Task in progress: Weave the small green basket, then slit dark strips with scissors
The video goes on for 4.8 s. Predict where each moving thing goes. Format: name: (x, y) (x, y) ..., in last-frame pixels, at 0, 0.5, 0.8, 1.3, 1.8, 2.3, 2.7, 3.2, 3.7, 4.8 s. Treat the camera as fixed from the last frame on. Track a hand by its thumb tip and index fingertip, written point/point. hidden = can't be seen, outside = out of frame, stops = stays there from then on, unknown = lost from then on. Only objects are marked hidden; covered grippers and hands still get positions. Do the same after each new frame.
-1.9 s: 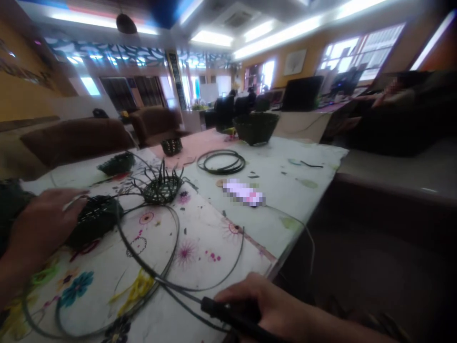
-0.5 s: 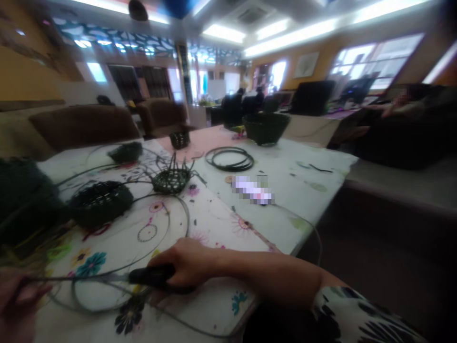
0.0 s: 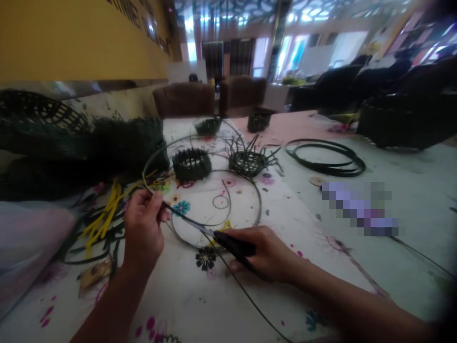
black-handled scissors: (228, 244) (230, 250) (232, 251) (232, 254) (232, 256) (230, 254) stops
left hand: (166, 192)/(156, 198) (170, 194)/(162, 204) (171, 195)/(163, 204) (170, 196)/(162, 205) (171, 198)/(160, 207) (178, 200)/(170, 209) (178, 200)/(170, 208) (181, 201)/(172, 212) (181, 201)/(174, 210) (177, 200)/(168, 208)
right hand: (228, 270)/(219, 237) (228, 276)/(217, 246) (227, 274)/(216, 247) (226, 278)/(217, 251) (228, 281)/(219, 255) (227, 278)/(216, 247) (226, 281)/(222, 269) (225, 277)/(219, 254) (224, 280)/(220, 261) (223, 281)/(220, 260)

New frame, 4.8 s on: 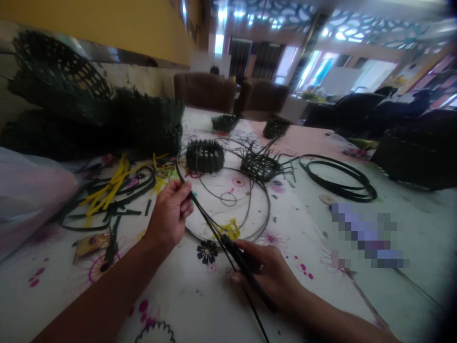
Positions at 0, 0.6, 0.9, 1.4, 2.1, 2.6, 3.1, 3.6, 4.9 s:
left hand: (196, 186)/(184, 192) (203, 190)/(194, 196) (199, 187)/(187, 194) (204, 191)/(193, 199) (205, 193)/(194, 203) (204, 191)/(194, 198) (200, 190)/(193, 197) (205, 194)/(195, 203) (199, 189)/(190, 195)

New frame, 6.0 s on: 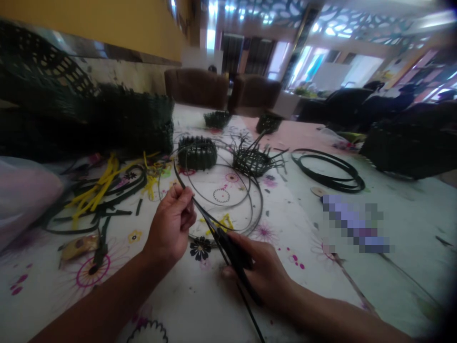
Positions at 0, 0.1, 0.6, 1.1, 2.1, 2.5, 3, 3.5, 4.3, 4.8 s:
left hand: (196, 191)/(185, 201) (196, 191)/(186, 200) (189, 186)/(177, 195) (197, 190)/(186, 199) (196, 189)/(185, 198) (193, 188)/(183, 196) (193, 189)/(186, 198) (194, 190)/(186, 198) (191, 188)/(184, 195) (193, 191)/(187, 200)
right hand: (220, 272)/(222, 246) (221, 273)/(222, 250) (220, 272)/(222, 248) (221, 271)/(223, 248) (222, 276)/(221, 251) (219, 271)/(221, 243) (221, 278)/(224, 258) (220, 275)/(223, 252) (218, 274)/(221, 248) (221, 271)/(220, 248)

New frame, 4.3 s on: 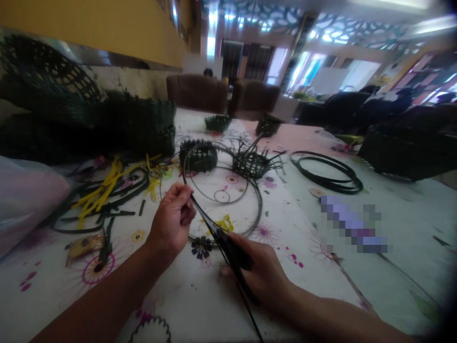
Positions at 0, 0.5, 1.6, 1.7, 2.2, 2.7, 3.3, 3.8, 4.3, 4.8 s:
right hand: (219, 270)/(222, 245) (222, 267)/(221, 246) (220, 270)/(222, 243) (220, 270)/(223, 242) (220, 271)/(222, 247) (221, 270)/(224, 239) (219, 272)/(222, 244) (221, 275)/(224, 255) (220, 273)/(222, 246) (221, 273)/(222, 249)

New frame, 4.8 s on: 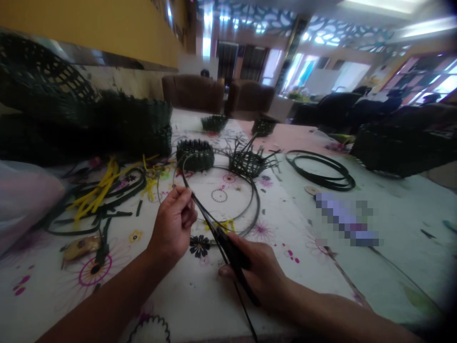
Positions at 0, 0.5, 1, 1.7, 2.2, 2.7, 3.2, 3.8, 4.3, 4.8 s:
black-handled scissors: (228, 246) (229, 243) (228, 245) (229, 246) (227, 244) (226, 246) (231, 243) (359, 195) (421, 182) (297, 217)
long dark green strip: (190, 191) (193, 190) (189, 190) (192, 191) (192, 191) (189, 193) (197, 189) (311, 116) (356, 75) (257, 142)
left hand: (195, 190)/(186, 197) (199, 191)/(190, 198) (193, 188)/(185, 195) (196, 189)/(188, 197) (197, 191)/(188, 199) (192, 188)/(185, 195) (192, 188)/(188, 197) (206, 206)/(202, 196) (163, 182)/(160, 184) (170, 189)/(164, 188)
right hand: (219, 270)/(220, 246) (219, 266)/(223, 235) (220, 269)/(222, 248) (220, 268)/(222, 246) (218, 268)/(222, 239) (218, 270)/(221, 249) (222, 263)/(224, 235) (320, 210)/(344, 179) (385, 183)/(394, 162) (283, 235)/(275, 201)

